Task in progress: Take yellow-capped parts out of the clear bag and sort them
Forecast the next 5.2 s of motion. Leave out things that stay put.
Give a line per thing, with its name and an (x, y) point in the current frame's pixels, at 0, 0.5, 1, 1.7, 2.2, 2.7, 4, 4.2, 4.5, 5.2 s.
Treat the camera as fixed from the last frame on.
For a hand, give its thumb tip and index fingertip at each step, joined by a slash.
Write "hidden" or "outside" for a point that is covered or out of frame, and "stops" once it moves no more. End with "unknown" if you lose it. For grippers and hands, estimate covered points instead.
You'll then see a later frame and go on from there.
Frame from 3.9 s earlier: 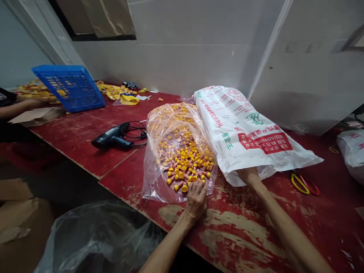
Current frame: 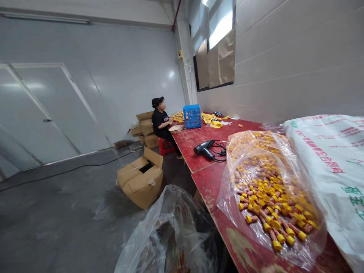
yellow-capped pink part: hidden hidden hidden hidden (298, 247) (314, 259) outside outside outside outside

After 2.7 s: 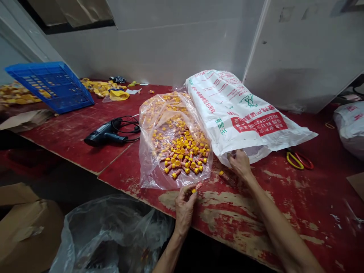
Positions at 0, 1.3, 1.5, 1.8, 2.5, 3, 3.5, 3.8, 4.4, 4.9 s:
yellow-capped pink part: (196, 188) (211, 196) (218, 186) (218, 181) stops
yellow-capped pink part: hidden hidden hidden hidden (210, 198) (216, 202) (218, 188) stops
left hand: (198, 191)/(196, 186) (206, 191)/(210, 184) (198, 169)/(201, 171) (194, 172)/(199, 176) (210, 195)/(208, 193) (210, 203)/(215, 194) (196, 179)/(196, 174) (201, 193)/(202, 188) (206, 194)/(205, 190) (206, 194)/(203, 189)
right hand: (228, 155)/(227, 152) (216, 196)/(212, 192) (222, 182)/(219, 178) (234, 160)/(233, 159) (218, 199)/(212, 195) (216, 202)/(212, 197) (236, 161)/(234, 160) (230, 148)/(227, 142) (239, 169)/(236, 163) (228, 165)/(227, 161)

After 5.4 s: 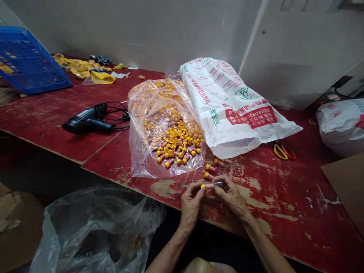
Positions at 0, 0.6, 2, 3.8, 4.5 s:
yellow-capped pink part: (206, 187) (204, 178) (207, 170) stops
yellow-capped pink part: hidden hidden (204, 189) hidden (204, 179)
yellow-capped pink part: hidden hidden hidden (192, 184) (204, 188)
left hand: (204, 188)/(203, 184) (183, 165)/(186, 163) (202, 191)/(203, 181) (196, 186)/(194, 184) (202, 191)/(202, 184)
right hand: (214, 187)/(214, 182) (208, 181)/(207, 177) (211, 194)/(206, 188) (225, 171)/(224, 167) (210, 192)/(211, 188)

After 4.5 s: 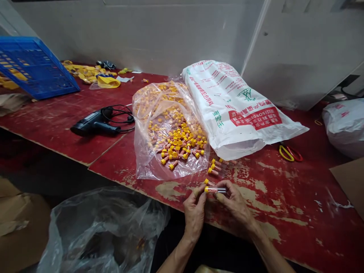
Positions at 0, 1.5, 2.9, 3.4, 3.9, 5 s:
yellow-capped pink part: (209, 190) (205, 186) (205, 186) (205, 186) (205, 186) (194, 203)
yellow-capped pink part: hidden (190, 179) (237, 197) (240, 194) (243, 191) hidden
left hand: (208, 192)/(207, 185) (186, 183)/(186, 179) (210, 202)/(213, 191) unknown
right hand: (215, 193)/(216, 189) (217, 138)/(215, 138) (237, 198)/(234, 199) (197, 166)/(195, 162) (243, 201)/(239, 195) (253, 196)/(253, 201)

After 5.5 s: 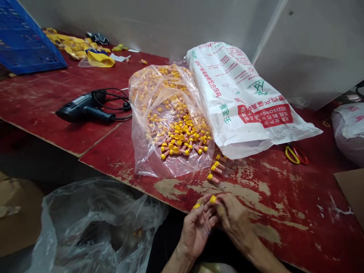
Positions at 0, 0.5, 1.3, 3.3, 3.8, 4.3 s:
yellow-capped pink part: (213, 179) (223, 189) (233, 193) (204, 199) (202, 205) (197, 206)
yellow-capped pink part: (197, 207) (188, 206) (197, 205) (193, 206) (195, 209) (190, 209)
yellow-capped pink part: (214, 200) (195, 202) (206, 204) (196, 199) (198, 204) (194, 205)
left hand: (205, 206)/(208, 196) (199, 205)/(199, 198) (208, 204)/(211, 198) (202, 203)/(203, 196) (207, 211)/(206, 198) (203, 214)/(201, 196)
right hand: (222, 204)/(218, 201) (224, 192)/(224, 192) (236, 196)/(231, 197) (223, 169)/(223, 166) unknown

